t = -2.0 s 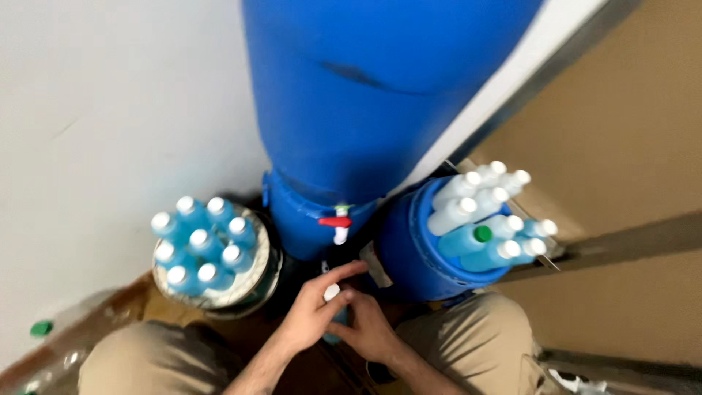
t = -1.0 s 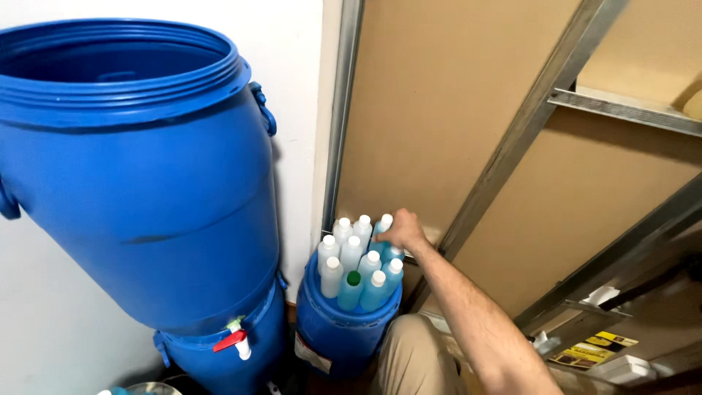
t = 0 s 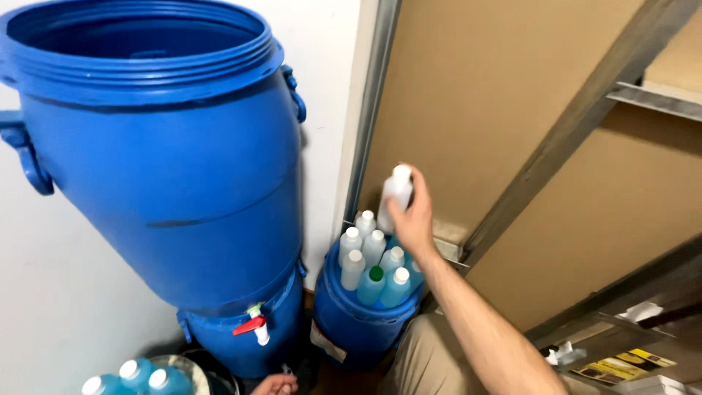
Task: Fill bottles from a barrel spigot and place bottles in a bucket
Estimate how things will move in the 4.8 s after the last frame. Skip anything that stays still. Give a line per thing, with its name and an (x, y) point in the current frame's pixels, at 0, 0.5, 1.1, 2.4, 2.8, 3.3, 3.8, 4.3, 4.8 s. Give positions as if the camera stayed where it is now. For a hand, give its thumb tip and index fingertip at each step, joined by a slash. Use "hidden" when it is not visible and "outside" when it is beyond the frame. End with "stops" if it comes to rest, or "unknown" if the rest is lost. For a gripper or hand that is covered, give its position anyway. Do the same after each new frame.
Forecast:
small plastic bottle: (395, 201) outside outside (257, 377) (255, 375) (251, 375) (247, 376) (243, 373) (241, 376)
red spigot handle: (250, 325) (250, 325) (250, 325) (249, 337) (248, 331) (251, 334) (251, 346) stops
white bottle cap: (401, 172) outside hidden hidden hidden hidden hidden hidden hidden
left hand: (293, 384)/(296, 374) outside/(269, 390) (255, 393)/(252, 388) (253, 352)/(235, 339) (254, 337)/(235, 352) (264, 333)/(259, 358) outside outside outside
right hand: (393, 198)/(401, 167) outside outside (281, 380)/(269, 361) (282, 361)/(271, 357) (279, 344)/(265, 348) (285, 344)/(261, 356) (295, 335)/(265, 353) (297, 334)/(264, 354)

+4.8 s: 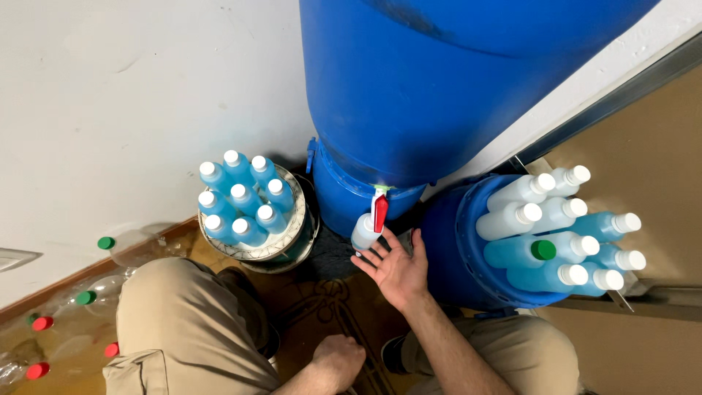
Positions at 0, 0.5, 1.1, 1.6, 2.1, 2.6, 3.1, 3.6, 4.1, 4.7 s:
left hand: (349, 371)/(352, 367) (347, 373)/(350, 368) (348, 367)/(351, 369) (343, 373)/(345, 372) (344, 375)/(349, 368) (346, 372)/(350, 367) (337, 380)/(344, 374) (353, 368)/(352, 372) (353, 319)/(369, 324) (386, 229)/(366, 211)

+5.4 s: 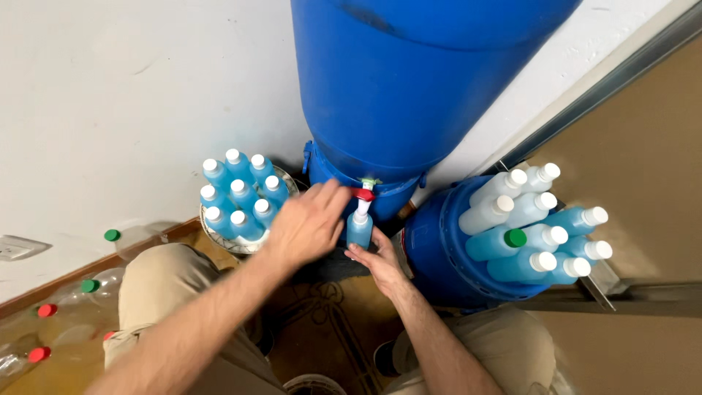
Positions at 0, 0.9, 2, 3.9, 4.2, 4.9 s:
small plastic bottle: (359, 230) (343, 257) (336, 280) (548, 183) (554, 188) (554, 188)
small plastic bottle: (536, 179) (536, 179) (536, 179) hidden (506, 174) (381, 243)
white bottle cap: hidden (326, 247) (325, 271) (568, 165) (571, 179) (571, 179)
white bottle cap: (551, 171) (551, 171) (551, 171) hidden hidden (378, 233)
left hand: (340, 217)/(341, 203) (335, 256)/(353, 240) (361, 276)/(356, 267) (535, 177)/(537, 164) (497, 170)/(506, 162) (396, 240)/(405, 227)
right hand: (348, 244)/(360, 222) (336, 277)/(349, 244) (332, 310)/(333, 299) unknown

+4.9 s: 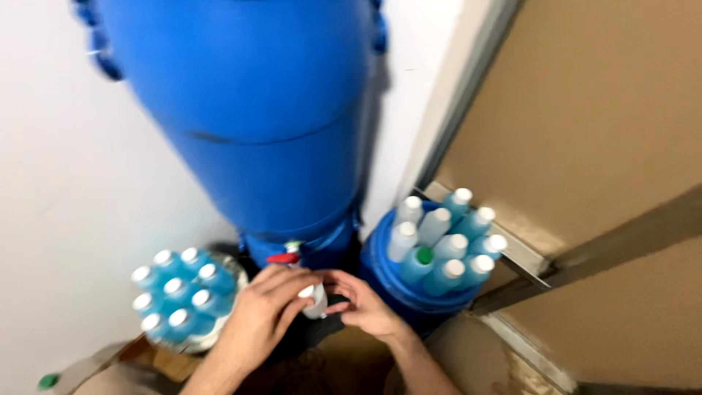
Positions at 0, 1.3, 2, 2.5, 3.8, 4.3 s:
small plastic bottle: (314, 301) (314, 287) (302, 282) hidden (303, 282) (304, 282)
red spigot handle: (283, 259) (283, 259) (291, 254) (300, 248) (301, 260) (301, 260)
left hand: (312, 297)/(321, 281) (256, 318)/(268, 315) (297, 255)/(283, 254) (307, 247)/(298, 265) outside outside
right hand: (341, 321)/(320, 275) (301, 306)/(307, 277) (321, 281)/(310, 278) (329, 270)/(312, 272) (340, 267)/(308, 272) (340, 268)/(309, 272)

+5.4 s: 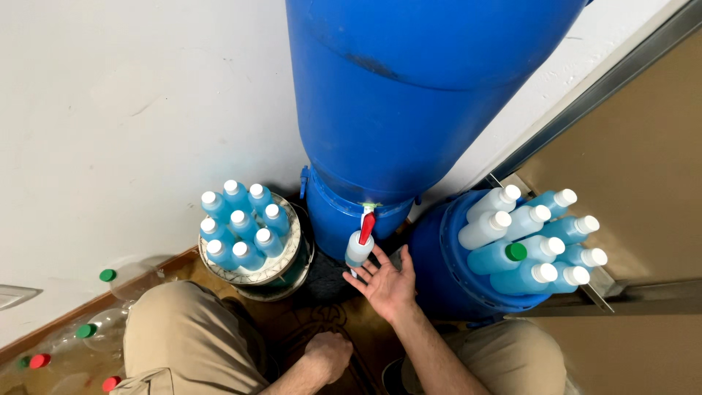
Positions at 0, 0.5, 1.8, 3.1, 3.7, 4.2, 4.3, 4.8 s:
small plastic bottle: (359, 249) (359, 249) (358, 250) (363, 256) (359, 251) (356, 249) (355, 251) (350, 262)
left hand: (332, 370)/(338, 364) (337, 368)/(332, 374) (349, 366)/(340, 360) (357, 228)/(354, 233) (357, 233)/(356, 230) (348, 221)/(348, 225) (350, 220)/(355, 217) (315, 278)/(315, 253)
right hand: (406, 245)/(369, 242) (405, 245)/(369, 241) (404, 245)/(368, 241) (363, 262)/(368, 241) (347, 262)/(360, 237) (346, 262)/(359, 239) (345, 263)/(359, 239) (339, 276)/(354, 250)

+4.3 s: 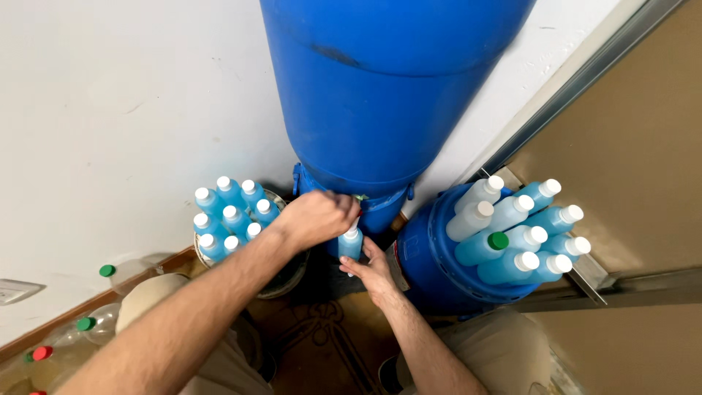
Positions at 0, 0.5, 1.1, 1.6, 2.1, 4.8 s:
small plastic bottle: (350, 245) (345, 255) (340, 267) (354, 272) (361, 293) (506, 181)
white bottle cap: hidden (298, 264) (330, 258) (341, 262) (345, 281) (518, 166)
left hand: (340, 211)/(346, 208) (309, 270)/(309, 246) (347, 270)/(331, 255) (343, 265)/(355, 258) (352, 289)/(362, 267) (474, 173)/(483, 172)
right hand: (340, 257)/(354, 233) (334, 270)/(349, 244) (330, 286)/(336, 257) (348, 286)/(358, 258) (355, 311)/(366, 280) (355, 300)/(347, 286)

